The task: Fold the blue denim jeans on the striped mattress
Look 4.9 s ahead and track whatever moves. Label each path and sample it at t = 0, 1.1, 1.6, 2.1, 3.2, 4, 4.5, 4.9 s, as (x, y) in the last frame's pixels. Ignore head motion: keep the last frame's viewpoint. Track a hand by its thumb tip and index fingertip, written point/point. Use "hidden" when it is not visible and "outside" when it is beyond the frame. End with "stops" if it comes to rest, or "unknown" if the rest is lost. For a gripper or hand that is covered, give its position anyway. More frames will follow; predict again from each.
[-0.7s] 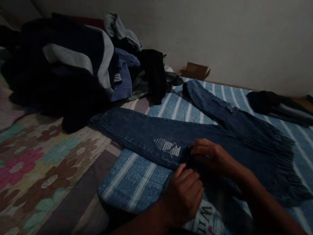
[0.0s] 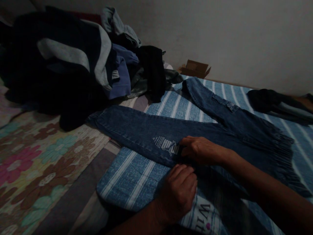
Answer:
left hand: (195, 182)/(200, 182) (184, 163)/(187, 164) (184, 163)/(186, 165) (182, 161)/(186, 167) (182, 161)/(183, 169) (181, 165)/(188, 156) (182, 167)/(188, 157) (185, 168)/(189, 159)
right hand: (189, 155)/(187, 161) (187, 157)/(184, 161) (188, 157)/(185, 159) (188, 153)/(185, 156) (188, 142)/(189, 146) (191, 140)/(190, 141) (191, 144)/(189, 144) (190, 142)/(189, 147)

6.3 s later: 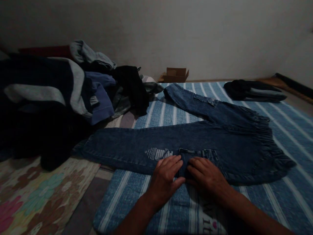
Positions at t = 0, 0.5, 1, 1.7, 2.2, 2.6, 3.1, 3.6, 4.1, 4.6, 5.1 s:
left hand: (182, 178)/(184, 164) (181, 177)/(184, 164) (185, 174)/(185, 166) (183, 144)/(181, 142) (183, 142)/(181, 140) (183, 145)/(181, 143) (183, 154)/(182, 151) (180, 159)/(185, 159) (189, 162)/(186, 165) (184, 173)/(185, 172) (177, 180)/(187, 175)
right hand: (189, 177)/(187, 172) (191, 174)/(187, 171) (198, 170)/(190, 165) (204, 150)/(198, 143) (217, 159)/(203, 142) (213, 155)/(209, 152) (214, 156)/(211, 156) (211, 162)/(212, 167) (210, 165)/(208, 167) (219, 179)/(208, 171) (209, 168)/(210, 171)

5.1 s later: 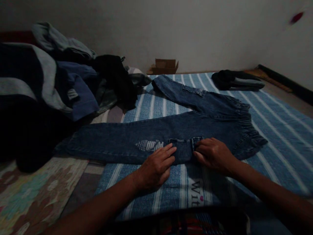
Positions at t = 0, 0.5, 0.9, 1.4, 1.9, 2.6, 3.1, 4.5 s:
left hand: (167, 168)/(176, 161) (174, 182)/(177, 162) (177, 186)/(177, 163) (153, 169)/(158, 159) (132, 166)/(125, 154) (161, 144)/(161, 135) (182, 145)/(183, 130) (186, 148)/(185, 135)
right hand: (195, 153)/(197, 156) (179, 161)/(178, 142) (176, 161)/(172, 142) (170, 175)/(163, 149) (169, 177)/(162, 148) (168, 174)/(162, 143) (172, 161)/(161, 142) (183, 155)/(184, 136)

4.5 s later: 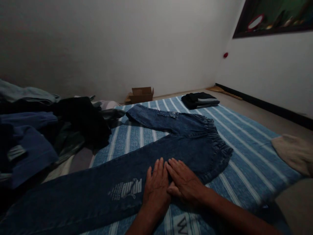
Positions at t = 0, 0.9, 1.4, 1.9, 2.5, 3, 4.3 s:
right hand: (169, 191)/(167, 167) (173, 195)/(177, 164) (173, 196)/(177, 165) (173, 198)/(173, 169) (172, 201)/(172, 171) (174, 196)/(172, 171) (168, 115)/(171, 115)

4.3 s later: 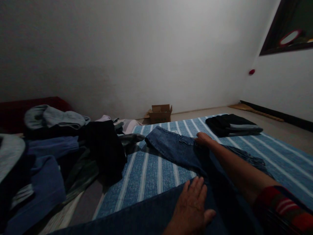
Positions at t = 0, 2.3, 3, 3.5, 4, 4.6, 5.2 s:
blue denim jeans: (201, 178) (209, 223) outside outside outside outside outside
left hand: (216, 215)/(208, 187) (182, 215)/(183, 210) outside outside outside outside outside
right hand: (194, 140)/(197, 140) outside outside outside/(297, 211) outside/(305, 231) outside outside

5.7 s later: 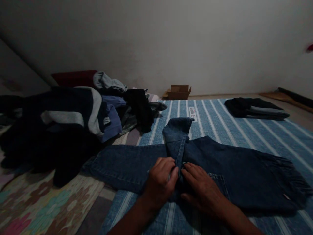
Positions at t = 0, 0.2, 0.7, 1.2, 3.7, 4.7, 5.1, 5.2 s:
blue denim jeans: (197, 163) (198, 163) (197, 165) (196, 165) (193, 170) (197, 167) stops
left hand: (176, 168)/(178, 169) (184, 151)/(183, 147) (182, 143)/(182, 140) (152, 144)/(150, 148) (94, 165)/(91, 169) (95, 162)/(91, 163) (93, 162)/(91, 162) (95, 162)/(93, 161)
right hand: (188, 193)/(181, 173) (188, 187)/(180, 171) (192, 185)/(181, 173) (195, 185)/(181, 174) (194, 192)/(183, 182) (193, 189)/(182, 182) (192, 190)/(182, 182) (191, 193)/(182, 183)

